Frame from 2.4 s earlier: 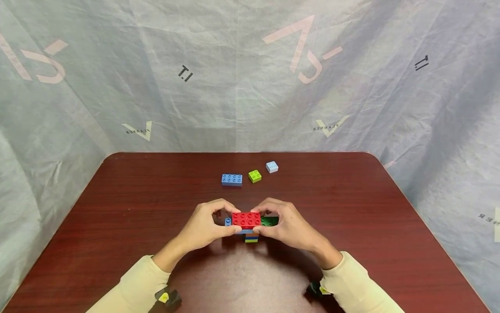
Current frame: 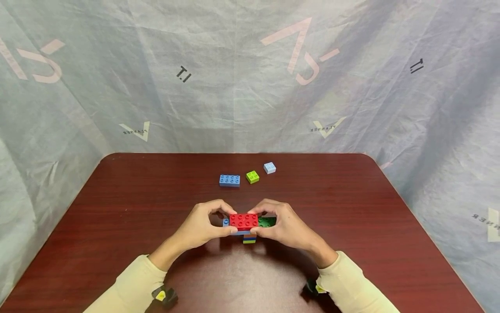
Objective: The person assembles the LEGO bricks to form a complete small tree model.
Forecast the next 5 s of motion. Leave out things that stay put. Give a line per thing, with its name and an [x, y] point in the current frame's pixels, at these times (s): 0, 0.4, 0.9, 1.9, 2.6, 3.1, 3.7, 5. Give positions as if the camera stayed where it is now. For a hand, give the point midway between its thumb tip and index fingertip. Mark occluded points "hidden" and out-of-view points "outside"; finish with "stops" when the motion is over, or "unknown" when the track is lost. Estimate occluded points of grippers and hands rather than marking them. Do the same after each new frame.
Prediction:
right hand: [251, 225] [251, 225] [250, 225] [251, 225] [269, 183] [278, 165] [274, 167] [277, 178]

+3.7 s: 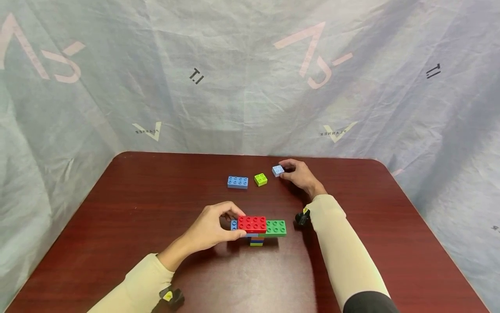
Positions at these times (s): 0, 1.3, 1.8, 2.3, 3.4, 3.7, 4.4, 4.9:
pale blue square LEGO brick: [278, 170] [280, 181] [275, 206] [273, 222] stops
right hand: [282, 170] [285, 182] [281, 208] [279, 225] stops

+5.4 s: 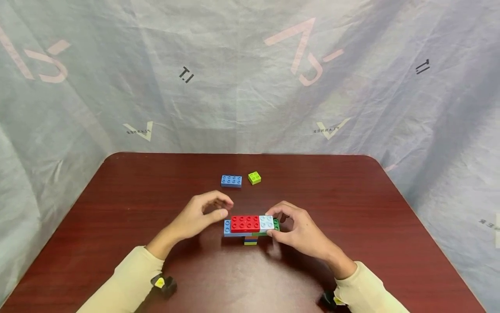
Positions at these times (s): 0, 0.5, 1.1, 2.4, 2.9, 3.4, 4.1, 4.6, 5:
long blue LEGO brick: [231, 181] [231, 181] [231, 181] [233, 184] [240, 194] [250, 215] [252, 218] stops
left hand: [233, 209] [226, 182] [234, 179] [237, 183] [244, 195] [254, 217] [258, 221] [258, 221] [253, 222]

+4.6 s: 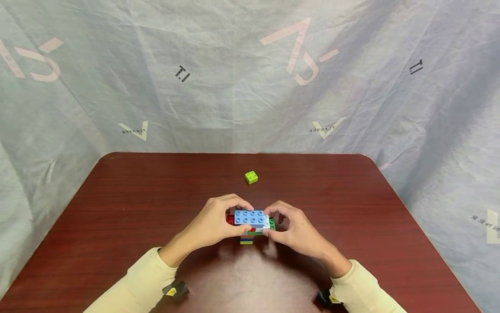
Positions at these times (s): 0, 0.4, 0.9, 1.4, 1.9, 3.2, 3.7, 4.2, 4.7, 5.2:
left hand: [255, 221] [250, 221] [245, 221] stops
right hand: [266, 225] [265, 226] [264, 222] [261, 221] [262, 221] [261, 222] [260, 222] [261, 222] [267, 188] [259, 173]

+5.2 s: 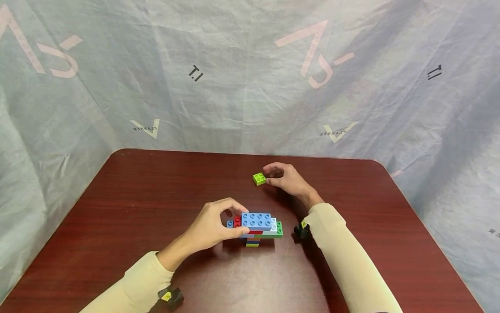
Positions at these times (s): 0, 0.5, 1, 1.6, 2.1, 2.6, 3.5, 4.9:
lime green square LEGO brick: [259, 178] [259, 179] [261, 181] [273, 183] [272, 202] [260, 215] stops
right hand: [267, 175] [264, 177] [266, 180] [278, 184] [277, 204] [265, 217] [264, 219] [262, 220]

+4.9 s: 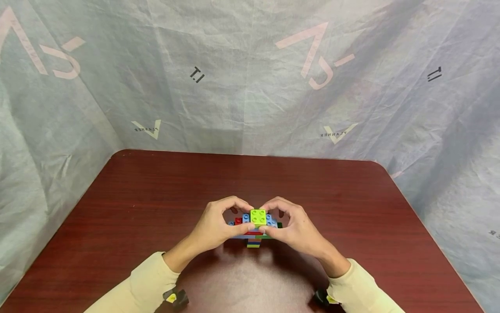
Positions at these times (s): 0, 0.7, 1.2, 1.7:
multicolored LEGO tree model: [255, 234] [255, 234] [254, 218] [255, 205]
pale blue square LEGO brick: [274, 223] [274, 224] [267, 210] [267, 196]
long blue LEGO brick: [255, 226] [257, 228] [256, 202] [256, 189]
lime green square LEGO brick: [258, 217] [258, 218] [256, 192] [256, 182]
left hand: [256, 219] [250, 224] [248, 200] [249, 189]
right hand: [262, 221] [271, 224] [269, 202] [267, 189]

